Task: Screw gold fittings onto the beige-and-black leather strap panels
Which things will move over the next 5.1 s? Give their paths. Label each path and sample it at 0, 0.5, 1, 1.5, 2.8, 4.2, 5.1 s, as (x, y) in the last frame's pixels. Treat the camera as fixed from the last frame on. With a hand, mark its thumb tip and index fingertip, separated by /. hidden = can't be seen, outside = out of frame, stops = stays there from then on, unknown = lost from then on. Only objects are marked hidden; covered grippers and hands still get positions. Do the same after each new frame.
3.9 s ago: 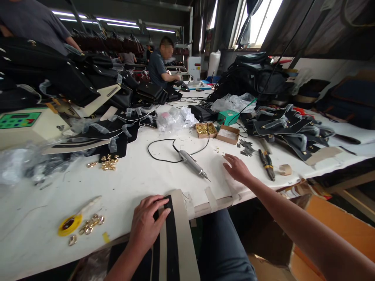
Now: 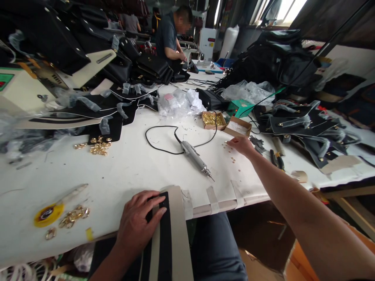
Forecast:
beige-and-black leather strap panel: (164, 238) (164, 238) (164, 238) (164, 239) (163, 246) stops
right hand: (228, 143)/(230, 145) (224, 144)/(227, 145) (230, 144)/(231, 146) (239, 143)/(240, 146) (249, 160)/(248, 159) (250, 155)/(249, 158) (243, 161)/(243, 165)

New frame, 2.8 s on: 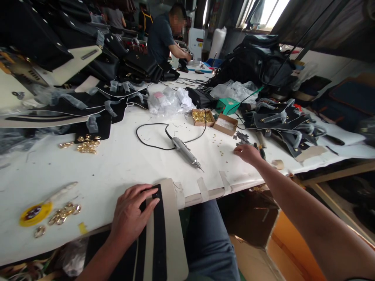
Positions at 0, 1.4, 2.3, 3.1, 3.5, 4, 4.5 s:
right hand: (235, 153)/(235, 153) (236, 148)/(236, 152) (230, 154)/(230, 158) (224, 156)/(225, 159) (224, 156)/(224, 157) (224, 155)/(223, 157) (232, 154)/(231, 155)

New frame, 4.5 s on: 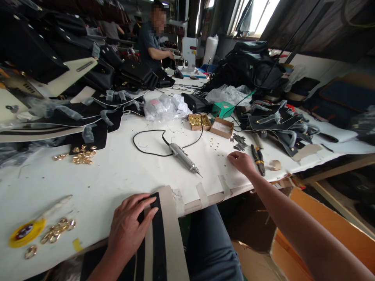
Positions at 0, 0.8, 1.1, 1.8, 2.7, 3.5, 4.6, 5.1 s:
beige-and-black leather strap panel: (157, 239) (158, 232) (157, 227) (157, 232) (157, 238) (158, 238) (158, 239) (155, 222)
right hand: (230, 156)/(230, 158) (232, 167)/(229, 168) (235, 157)/(233, 153) (233, 152)/(231, 152) (224, 155)/(223, 156) (237, 148)/(236, 148) (231, 155)/(231, 155) (232, 157)/(231, 159)

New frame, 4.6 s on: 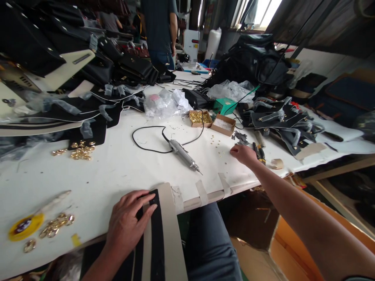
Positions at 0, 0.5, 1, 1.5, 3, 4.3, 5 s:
beige-and-black leather strap panel: (156, 237) (153, 220) (154, 230) (155, 235) (155, 230) (155, 232) (156, 234)
right hand: (232, 153)/(231, 153) (232, 155)/(231, 157) (223, 151)/(222, 153) (220, 152)/(220, 153) (229, 143)/(229, 145) (227, 140)/(227, 143) (232, 149)/(232, 150)

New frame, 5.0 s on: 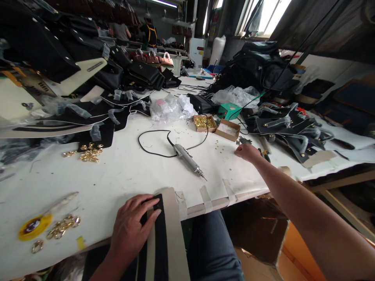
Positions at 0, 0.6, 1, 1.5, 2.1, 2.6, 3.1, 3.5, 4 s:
right hand: (237, 154)/(238, 155) (238, 154)/(238, 151) (238, 154)/(239, 153) (235, 153)/(236, 153) (224, 148)/(228, 151) (224, 150)/(226, 151) (231, 149)/(230, 150) (235, 158)/(234, 157) (223, 151)/(223, 154)

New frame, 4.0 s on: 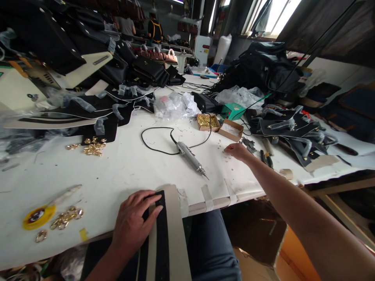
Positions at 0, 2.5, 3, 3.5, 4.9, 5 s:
beige-and-black leather strap panel: (162, 237) hidden hidden (163, 255) (169, 250) (170, 252)

